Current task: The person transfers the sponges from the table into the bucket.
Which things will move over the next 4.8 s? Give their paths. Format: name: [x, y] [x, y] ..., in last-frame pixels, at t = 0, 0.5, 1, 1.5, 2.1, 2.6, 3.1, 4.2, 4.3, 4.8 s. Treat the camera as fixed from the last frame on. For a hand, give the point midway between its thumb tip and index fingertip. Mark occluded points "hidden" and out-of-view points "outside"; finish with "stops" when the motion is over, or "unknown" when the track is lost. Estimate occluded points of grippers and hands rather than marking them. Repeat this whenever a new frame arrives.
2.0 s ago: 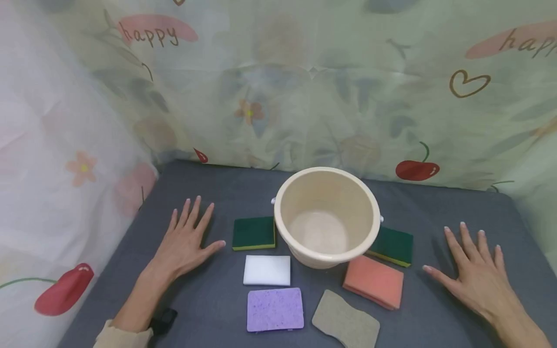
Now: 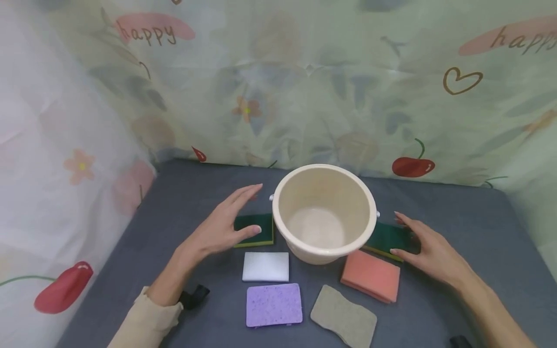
green and yellow sponge: [387, 241] [387, 239] [387, 239] [394, 232] [404, 224] [415, 213] [412, 200] [350, 194] [346, 195] [334, 194]
left hand: [263, 206] [275, 206] [284, 205] stops
right hand: [387, 230] [378, 233] [377, 234] [384, 230] [396, 221] [408, 211] [405, 200] [346, 196] [343, 196] [332, 195]

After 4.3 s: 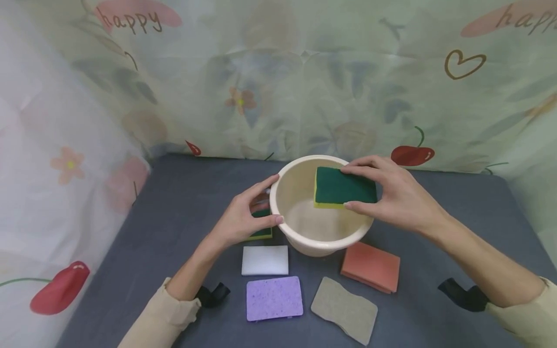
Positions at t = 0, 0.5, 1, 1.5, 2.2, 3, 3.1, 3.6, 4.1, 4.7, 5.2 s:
green and yellow sponge: [345, 189] [333, 187] [326, 186] [320, 188] [333, 217] stops
right hand: [341, 189] [330, 188] [325, 188] [319, 190] [318, 194] [339, 195] [342, 195] [358, 202] [373, 212] [381, 225] [376, 241]

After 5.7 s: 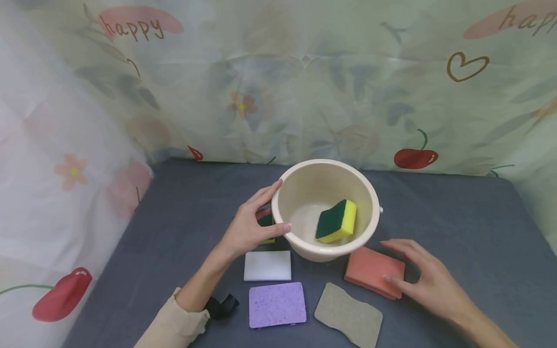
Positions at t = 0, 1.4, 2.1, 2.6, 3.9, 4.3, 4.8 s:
coral pink sponge: [375, 273] [379, 272] [387, 280] [389, 287] [371, 225] [350, 212] [330, 204]
right hand: [375, 256] [369, 265] [377, 277] [379, 286] [368, 228] [346, 214] [327, 203]

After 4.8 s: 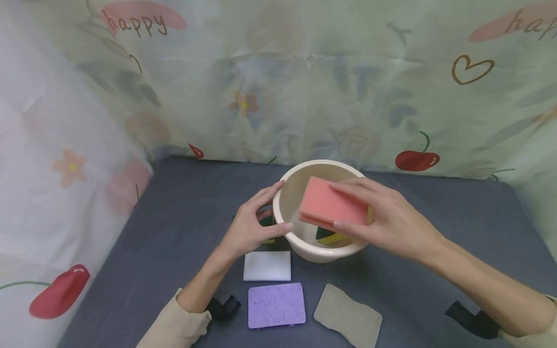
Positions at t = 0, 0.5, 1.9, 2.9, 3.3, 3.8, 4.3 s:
coral pink sponge: [333, 205] [321, 205] [313, 215] [313, 220] stops
right hand: [330, 204] [319, 203] [311, 211] [353, 223] [361, 245] [364, 268] [349, 291]

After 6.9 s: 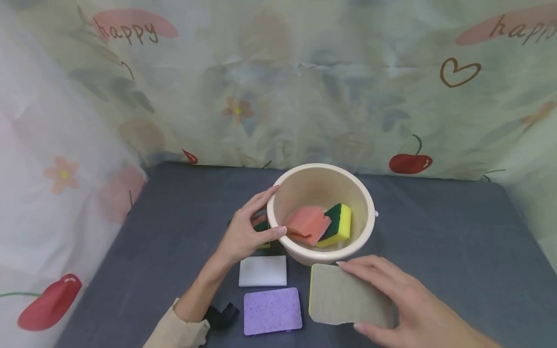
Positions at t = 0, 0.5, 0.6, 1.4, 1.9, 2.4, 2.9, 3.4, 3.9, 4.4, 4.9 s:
gray wavy sponge: [352, 297] [351, 260] [350, 251] [328, 207] [318, 215] [314, 223] stops
right hand: [343, 290] [345, 259] [345, 251] [322, 208] [313, 215] [314, 220] [324, 215] [340, 206] [354, 200] [361, 198] [359, 198]

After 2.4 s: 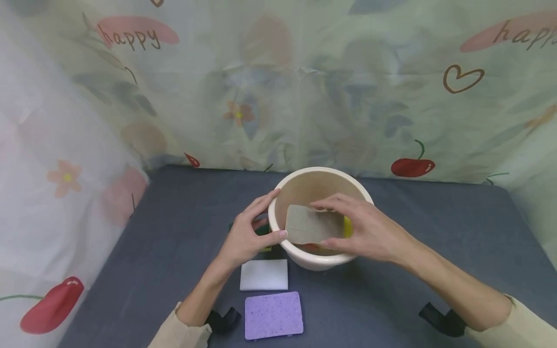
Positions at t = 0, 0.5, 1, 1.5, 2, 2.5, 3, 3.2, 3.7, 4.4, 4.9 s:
right hand: [316, 225] [326, 220] [342, 211] [356, 205] [363, 203] stops

